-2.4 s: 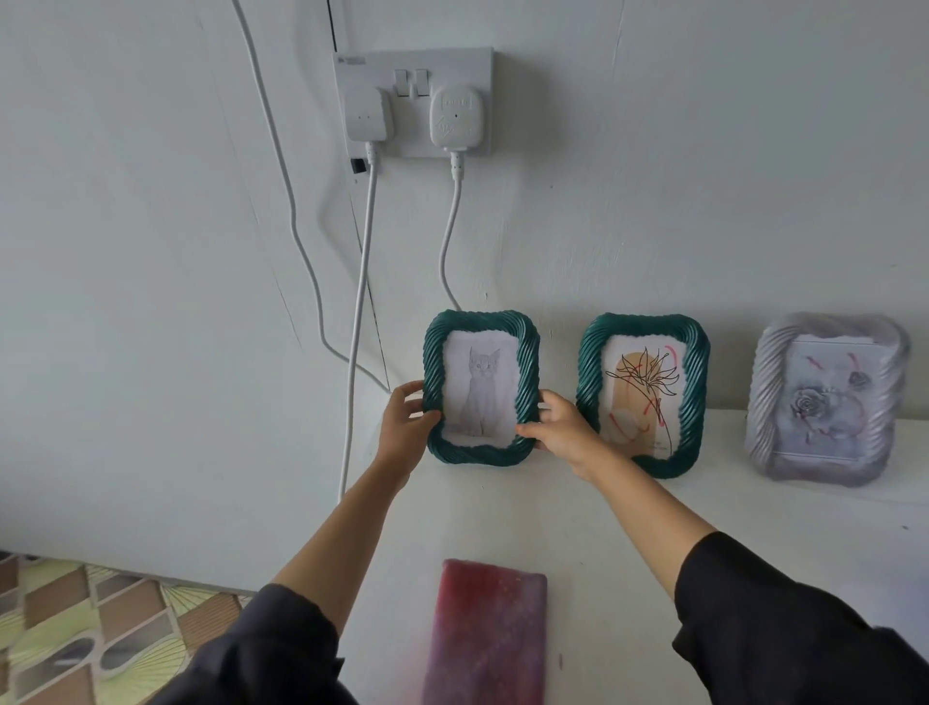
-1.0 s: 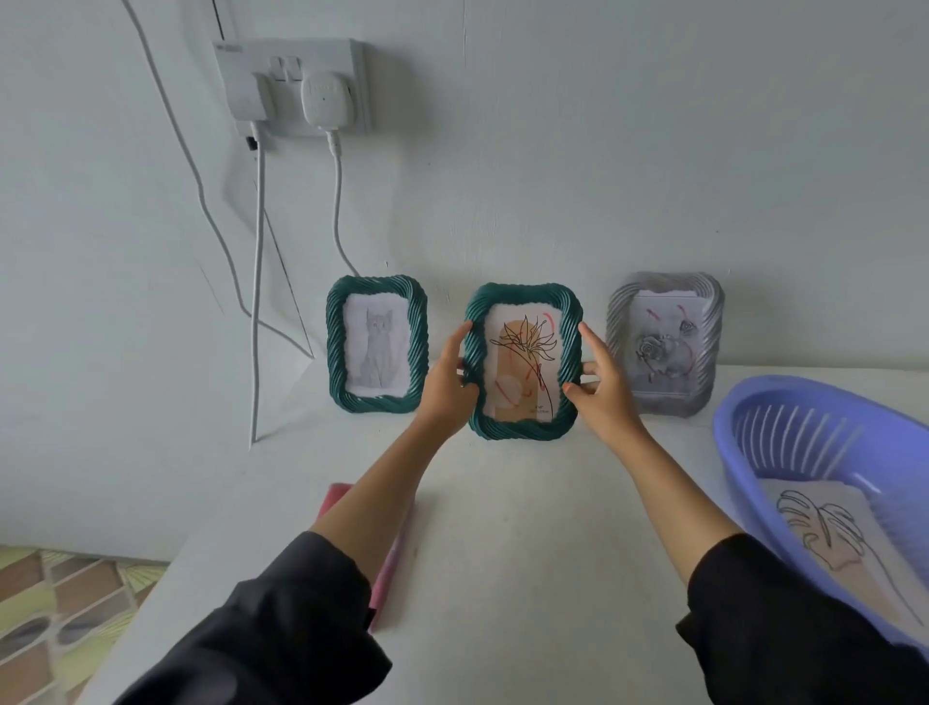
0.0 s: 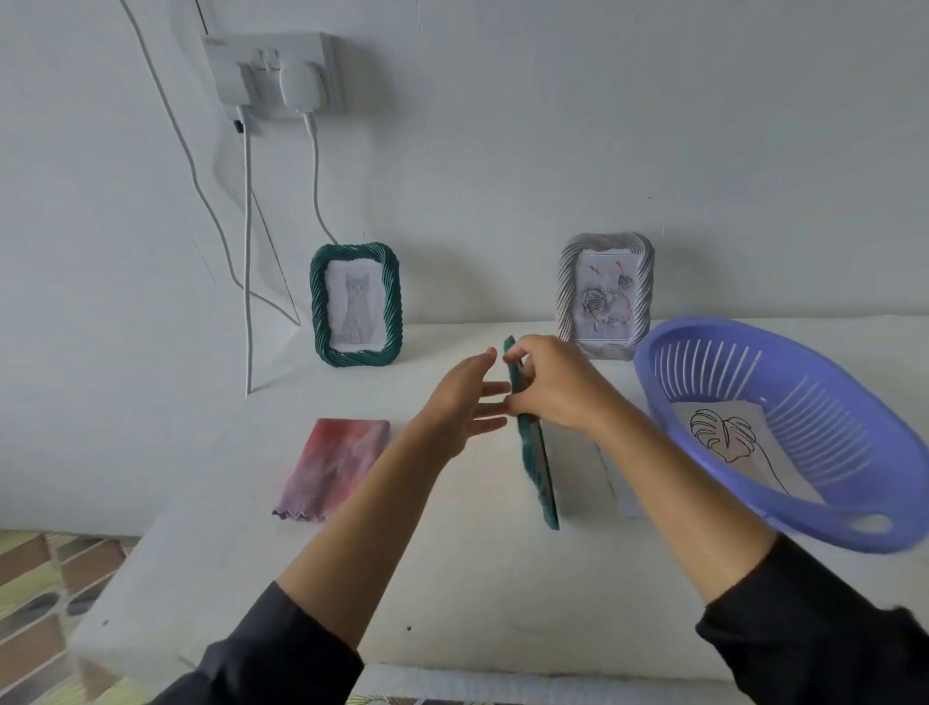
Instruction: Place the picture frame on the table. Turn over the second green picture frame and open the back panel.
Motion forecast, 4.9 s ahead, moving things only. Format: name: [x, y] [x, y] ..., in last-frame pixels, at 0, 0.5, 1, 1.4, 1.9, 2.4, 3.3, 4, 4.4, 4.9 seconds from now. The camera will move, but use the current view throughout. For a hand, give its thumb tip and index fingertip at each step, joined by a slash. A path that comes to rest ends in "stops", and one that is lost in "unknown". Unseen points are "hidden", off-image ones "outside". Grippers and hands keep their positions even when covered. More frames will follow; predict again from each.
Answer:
green picture frame with plant drawing: [533, 436] [498, 461] [497, 463] [498, 466] [499, 471] [497, 472] [494, 460] stops
brown cardboard back panel: [546, 462] [495, 458] [494, 463] [497, 465] [498, 469] [496, 469] [494, 458] stops
left hand: [494, 354]/[505, 363] [433, 447]/[451, 445] [431, 440]/[441, 447] [446, 398]/[450, 392] [452, 405]/[456, 403] [456, 398]/[452, 402] [454, 475]/[454, 470] [459, 533]/[456, 503] [459, 531]/[460, 509] [450, 464]/[450, 451]
right hand: [499, 403]/[498, 358] [505, 419]/[494, 407] [498, 461]/[499, 430] [524, 414]/[515, 405] [525, 403]/[522, 404] [524, 402]/[522, 405] [530, 487]/[524, 473] [527, 540]/[531, 511] [524, 538]/[528, 525] [537, 514]/[529, 495]

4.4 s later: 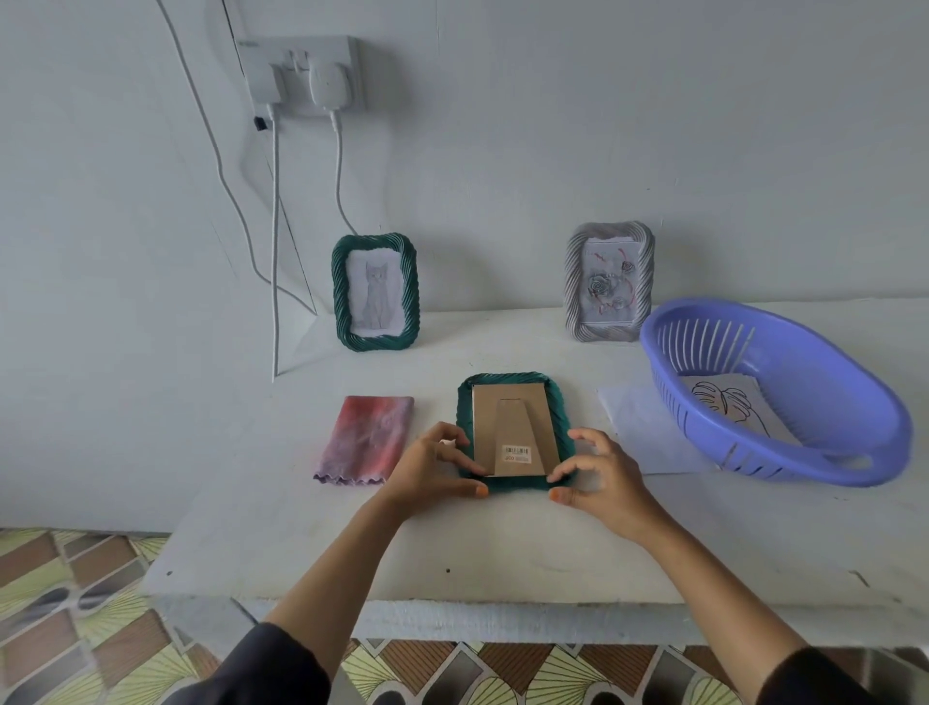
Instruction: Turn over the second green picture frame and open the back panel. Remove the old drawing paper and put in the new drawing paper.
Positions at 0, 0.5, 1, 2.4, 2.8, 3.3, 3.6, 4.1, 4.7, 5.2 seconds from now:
brown cardboard back panel: [514, 429] [514, 429] [512, 432] [416, 421] [414, 429] stops
paper with orange flower drawing: hidden hidden hidden [519, 432] [519, 432] [519, 432] [516, 431] [512, 410] [599, 413] [654, 422]
left hand: [486, 491]/[485, 472] [475, 431]/[474, 421] [477, 412]/[476, 410] [389, 402]/[383, 387] [381, 401]/[389, 391] [471, 405]/[466, 409] [485, 416]/[471, 410] [477, 396]/[481, 398] [559, 396]/[559, 388] [612, 409]/[603, 400]
right hand: [546, 495]/[551, 481] [558, 473]/[551, 454] [551, 414]/[544, 400] [543, 416]/[543, 397] [542, 416]/[541, 396] [542, 417]/[542, 397] [541, 413]/[544, 395] [545, 405]/[544, 393] [674, 419]/[687, 390] [685, 396]/[682, 357]

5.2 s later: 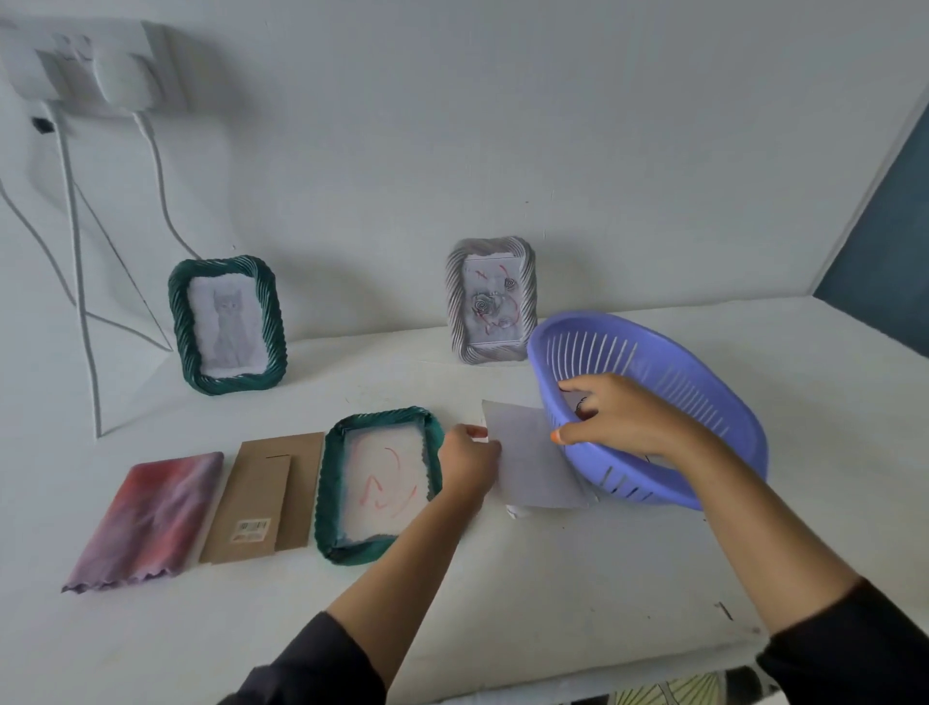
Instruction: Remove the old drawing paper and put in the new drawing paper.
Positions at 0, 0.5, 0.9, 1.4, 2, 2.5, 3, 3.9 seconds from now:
paper with orange flower drawing: [533, 456] [540, 461] [545, 479] [545, 479] [545, 479] [545, 479] hidden hidden
paper with monstera leaf drawing: [607, 425] [607, 425] [616, 435] [615, 434] [623, 420] [508, 344] [401, 463] [392, 479]
left hand: [493, 444]/[486, 433] [508, 445]/[493, 436] [539, 386]/[518, 370] [547, 392]/[532, 375] [553, 403]/[537, 377] [515, 357]/[529, 378] [362, 442]/[359, 438] [357, 485]/[344, 449]
right hand: [550, 436]/[552, 388] [537, 459]/[543, 412] [613, 424]/[653, 421] [615, 442]/[641, 422] [670, 417]/[666, 407] [525, 383]/[551, 412] [422, 445]/[431, 418] [408, 464]/[417, 435]

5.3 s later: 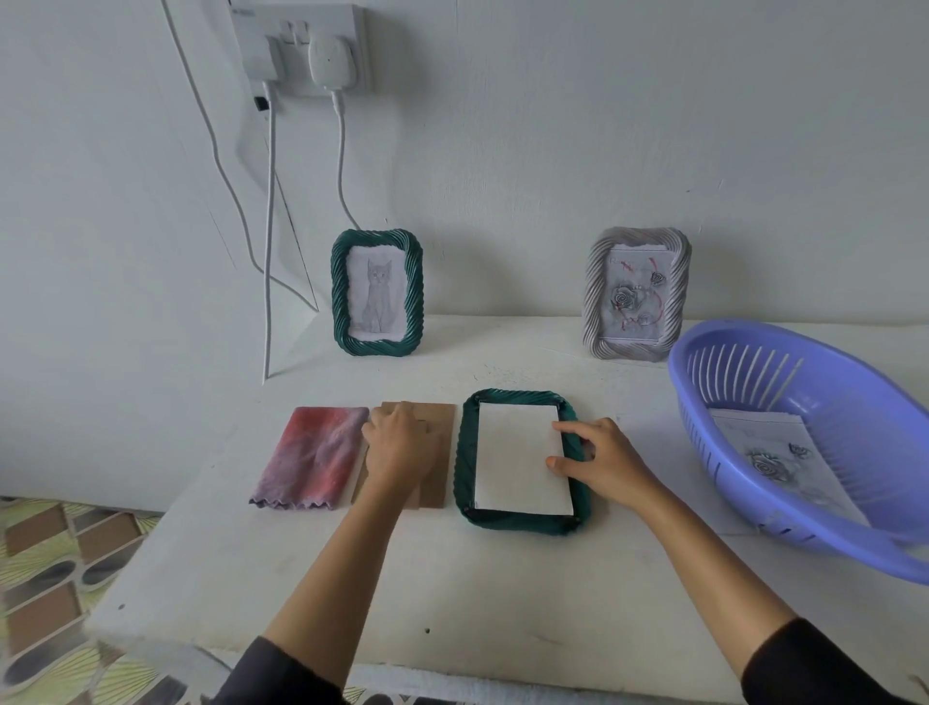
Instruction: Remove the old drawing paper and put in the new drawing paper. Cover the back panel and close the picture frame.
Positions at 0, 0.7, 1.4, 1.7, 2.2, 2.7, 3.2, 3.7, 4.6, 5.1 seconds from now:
brown cardboard back panel: [411, 455] [409, 455] [512, 431] [527, 444] [525, 449] [520, 453] stops
paper with monstera leaf drawing: [521, 458] [520, 457] [520, 498] [520, 498] [520, 498] [520, 498] hidden hidden hidden hidden
left hand: [429, 427]/[406, 406] [434, 449]/[386, 410] [506, 409]/[492, 385] [521, 429]/[508, 422] [520, 437]/[504, 437] [519, 436]/[503, 434] [517, 438]/[498, 437] [481, 467]/[466, 461] [475, 487]/[470, 478] [478, 442]/[490, 442]
right hand: [545, 460]/[551, 422] [543, 467]/[549, 425] [552, 425]/[542, 406] [559, 443]/[550, 420] [558, 444]/[554, 426] [565, 459]/[573, 470] [562, 478]/[567, 485] [563, 483]/[569, 494] [556, 497]/[561, 496] [541, 454]/[557, 438]

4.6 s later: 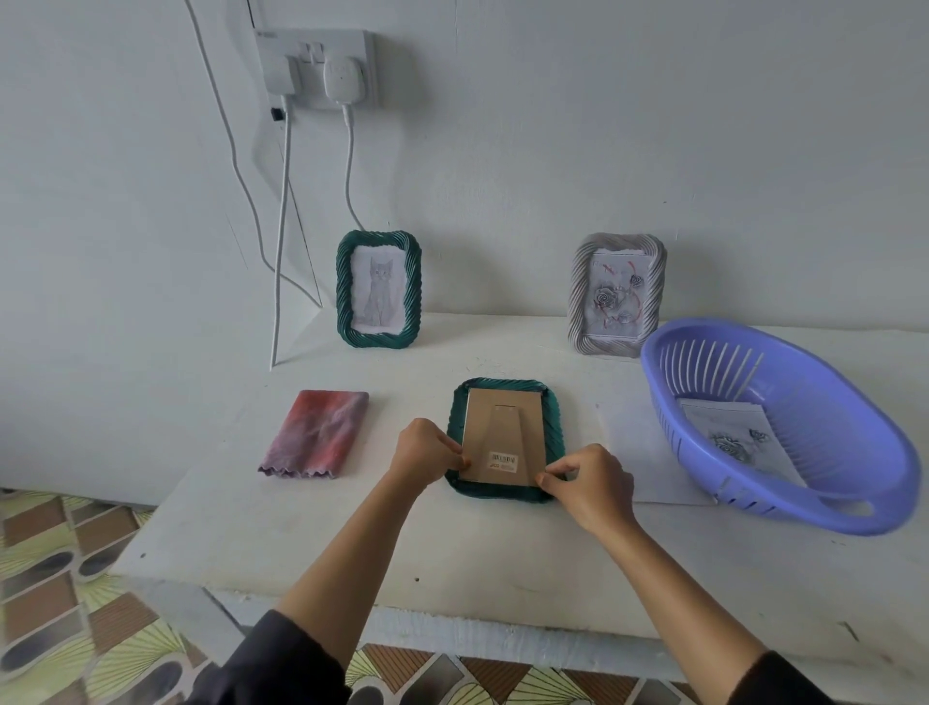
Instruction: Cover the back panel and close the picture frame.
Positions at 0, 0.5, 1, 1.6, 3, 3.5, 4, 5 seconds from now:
left hand: [464, 462]/[460, 455] [468, 423]/[479, 423] [468, 420]/[468, 411] [468, 485]/[466, 477] [469, 385]/[470, 373] [472, 394]/[470, 378] [474, 397]/[474, 379] [475, 394]/[476, 385]
right hand: [537, 471]/[542, 471] [525, 433]/[540, 421] [528, 439]/[545, 419] [535, 485]/[542, 484] [538, 392]/[540, 378] [534, 394]/[537, 380] [535, 394]/[536, 385] [541, 394]/[545, 394]

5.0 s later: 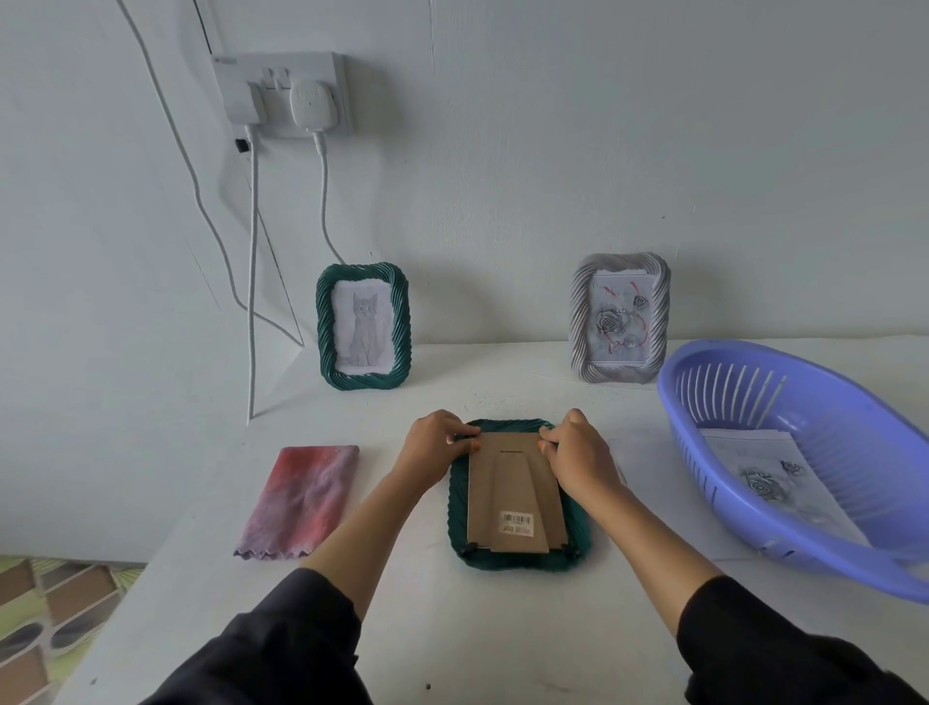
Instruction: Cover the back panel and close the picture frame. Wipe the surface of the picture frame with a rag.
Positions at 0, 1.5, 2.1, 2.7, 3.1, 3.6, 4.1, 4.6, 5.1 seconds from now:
green picture frame with plant drawing: [517, 494] [477, 482] [488, 496] stops
pink and purple rag: [299, 501] [299, 501] [299, 501] [305, 501] [355, 481] [529, 391] [501, 529] [520, 495] [512, 480]
left hand: [477, 440]/[477, 427] [440, 456]/[435, 434] [442, 464]/[434, 446] [335, 475]/[292, 463] [382, 429]/[348, 445] [437, 422]/[430, 409] [437, 449]/[438, 424] stops
right hand: [550, 434]/[553, 432] [521, 465]/[525, 438] [532, 477]/[538, 440] [532, 477]/[538, 442] [481, 471]/[518, 420] [540, 413]/[535, 404] [525, 524]/[473, 513] [543, 486]/[503, 482] [527, 472]/[493, 462]

